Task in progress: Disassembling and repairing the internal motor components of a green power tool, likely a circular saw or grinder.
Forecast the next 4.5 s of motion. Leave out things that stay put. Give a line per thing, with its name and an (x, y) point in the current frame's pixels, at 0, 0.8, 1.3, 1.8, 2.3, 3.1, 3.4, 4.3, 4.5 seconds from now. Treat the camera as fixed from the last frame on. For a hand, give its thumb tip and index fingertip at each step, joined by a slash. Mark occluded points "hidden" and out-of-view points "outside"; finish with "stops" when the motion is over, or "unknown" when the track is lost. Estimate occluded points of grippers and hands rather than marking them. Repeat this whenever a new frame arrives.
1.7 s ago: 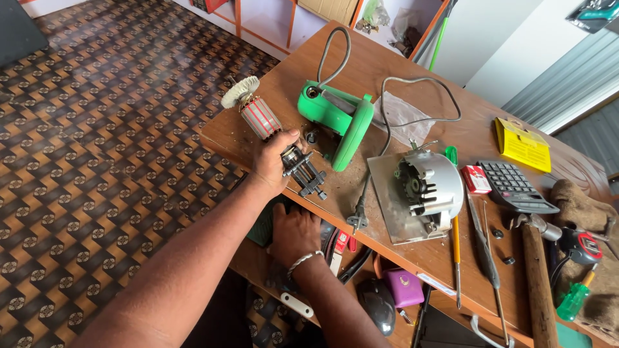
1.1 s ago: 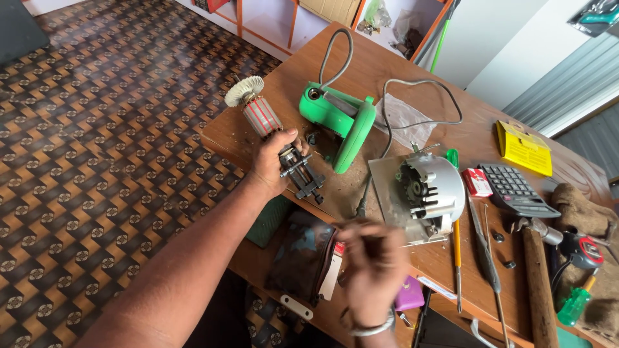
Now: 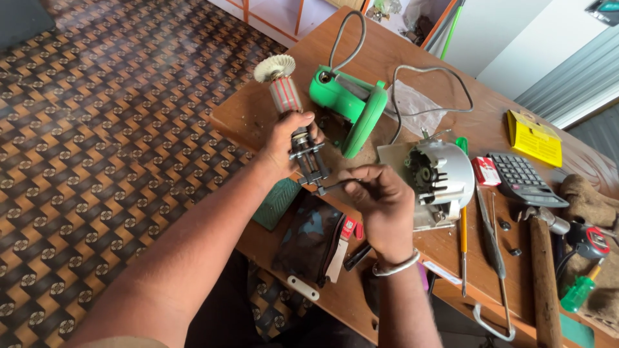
motor armature with fan: (286, 98) (350, 112) (366, 123) (389, 133) (363, 117) (407, 139) (508, 214) (424, 151) (404, 119)
black bearing puller: (310, 164) (397, 194) (398, 208) (389, 222) (397, 207) (431, 223) (428, 231) (422, 252) (437, 228)
left hand: (308, 116)/(308, 129) (400, 145)/(399, 149) (401, 167)/(401, 173) (415, 184)/(411, 187) (417, 143)/(395, 159) (456, 168)/(445, 169) (509, 263)/(502, 233) (471, 222)/(466, 221) (465, 176)/(456, 181)
right hand: (349, 185)/(352, 175) (425, 222)/(394, 211) (425, 232)/(390, 227) (402, 240)/(372, 237) (399, 240)/(418, 214) (489, 257)/(437, 221) (444, 240)/(427, 240) (442, 233)/(404, 221) (453, 250)/(401, 215)

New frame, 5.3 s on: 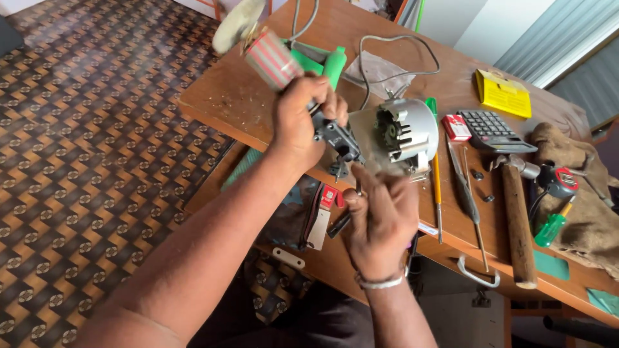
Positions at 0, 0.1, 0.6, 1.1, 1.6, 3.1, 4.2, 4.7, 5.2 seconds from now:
motor armature with fan: (273, 62) (272, 78) (322, 105) (317, 97) (325, 91) (318, 95) (330, 106) (316, 122) (300, 141)
black bearing puller: (338, 139) (338, 146) (355, 196) (364, 178) (375, 165) (366, 172) (367, 188) (368, 185) (375, 170)
left hand: (324, 82)/(317, 99) (317, 93)/(313, 110) (351, 136)/(343, 149) (354, 120)/(348, 136) (362, 110)/(358, 127) (346, 95)/(353, 130) (357, 109)/(361, 144) (345, 115)/(355, 143) (322, 124)/(346, 145)
right hand: (350, 185)/(359, 166) (347, 185)/(363, 167) (380, 187)/(362, 187) (366, 204)/(370, 199) (382, 204)/(376, 215) (391, 203)/(396, 190) (397, 205)/(370, 212) (386, 198)/(380, 179) (391, 170)/(395, 147)

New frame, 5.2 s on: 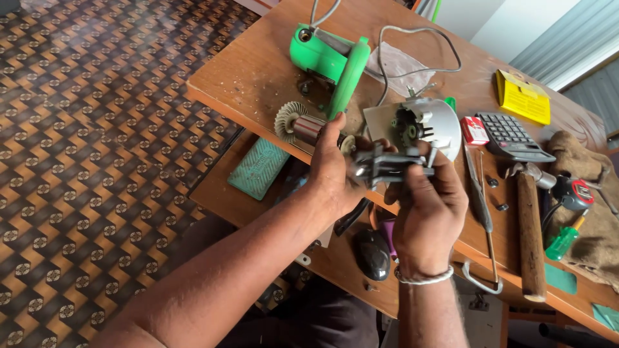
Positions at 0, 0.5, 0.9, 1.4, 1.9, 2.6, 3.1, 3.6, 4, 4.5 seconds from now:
motor armature with fan: (311, 130) (308, 129) (304, 129) (292, 119) (299, 124) (294, 128) (304, 132) (299, 133) (308, 143) (315, 133)
black bearing puller: (390, 166) (379, 170) (373, 176) (368, 184) (365, 186) (366, 182) (372, 173) (376, 165) (371, 171) (374, 181)
left hand: (336, 114)/(360, 138) (338, 119)/(348, 137) (335, 116)/(343, 131) (328, 111)/(333, 126) (334, 119)/(336, 135) (330, 123)/(334, 136) (336, 125)/(343, 136) (332, 126)/(337, 137) (338, 131)/(349, 144) (346, 132)/(355, 142)
right hand: (408, 168)/(414, 144) (409, 169)/(404, 165) (396, 179)/(403, 170) (397, 189)/(398, 185) (400, 183)/(397, 185) (380, 187)/(384, 174) (395, 169)/(398, 157) (386, 174)/(404, 148) (384, 155)/(391, 148) (401, 162)/(392, 161)

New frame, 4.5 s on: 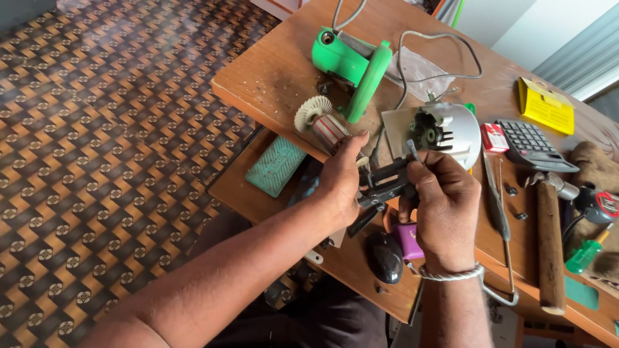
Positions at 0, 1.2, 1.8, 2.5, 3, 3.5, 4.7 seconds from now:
motor armature with fan: (330, 132) (316, 143) (303, 139) (296, 131) (291, 126) (313, 121) (312, 125)
black bearing puller: (388, 182) (375, 199) (363, 197) (363, 194) (368, 199) (376, 200) outside
left hand: (361, 132)/(369, 143) (347, 139)/(351, 156) (335, 136)/(345, 157) (327, 125)/(331, 141) (326, 120)/(328, 138) (343, 122)/(342, 141) (342, 154)/(336, 165)
right hand: (416, 164)/(407, 162) (418, 194)/(403, 178) (381, 220)/(392, 178) (399, 212)/(390, 201) (397, 215)/(390, 214) (397, 221)/(410, 199) outside

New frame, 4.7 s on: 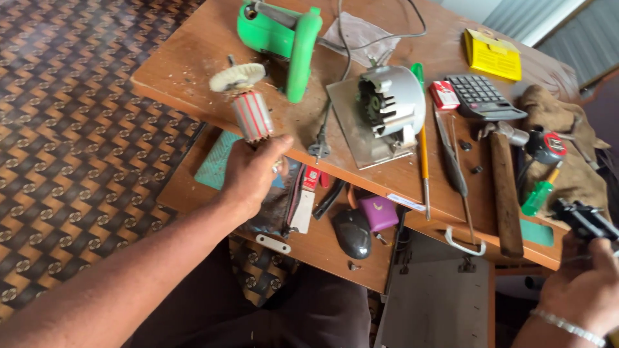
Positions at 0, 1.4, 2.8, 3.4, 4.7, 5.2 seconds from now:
motor armature with fan: (252, 115) (380, 178) (389, 209) (384, 204) (376, 205) (393, 214)
small metal ball bearing: (278, 166) (275, 222) hidden hidden (242, 107) (242, 107)
left hand: (290, 142)/(286, 153) (307, 157)/(315, 192) (259, 120)/(246, 119) (287, 128)/(282, 130) (333, 205)/(329, 200) (373, 232)/(350, 198)
right hand: (604, 243)/(608, 235) (401, 180)/(379, 158) (410, 212)/(388, 194) (404, 206)/(382, 188) (424, 219)/(467, 178) (420, 228)/(401, 198)

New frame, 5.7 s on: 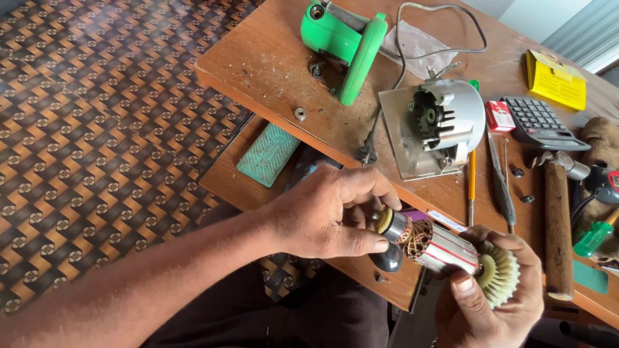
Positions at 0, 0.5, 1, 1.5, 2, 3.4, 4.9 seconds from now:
motor armature with fan: (447, 251) (442, 240) (341, 178) (330, 148) (324, 147) (326, 156) (331, 165)
short green-handled tool with yellow shaft: (597, 235) (597, 235) (597, 235) (597, 235) (618, 239) hidden (441, 210)
left hand: (387, 245)/(391, 209) (395, 241)/(392, 205) (353, 115)/(360, 134) (350, 100)/(351, 120) (346, 102)/(347, 122) (343, 117)/(349, 134) (344, 126)/(355, 140)
right hand: (460, 273)/(492, 247) (457, 260)/(484, 235) (390, 257)/(406, 216) outside/(617, 262) (618, 250)/outside unknown

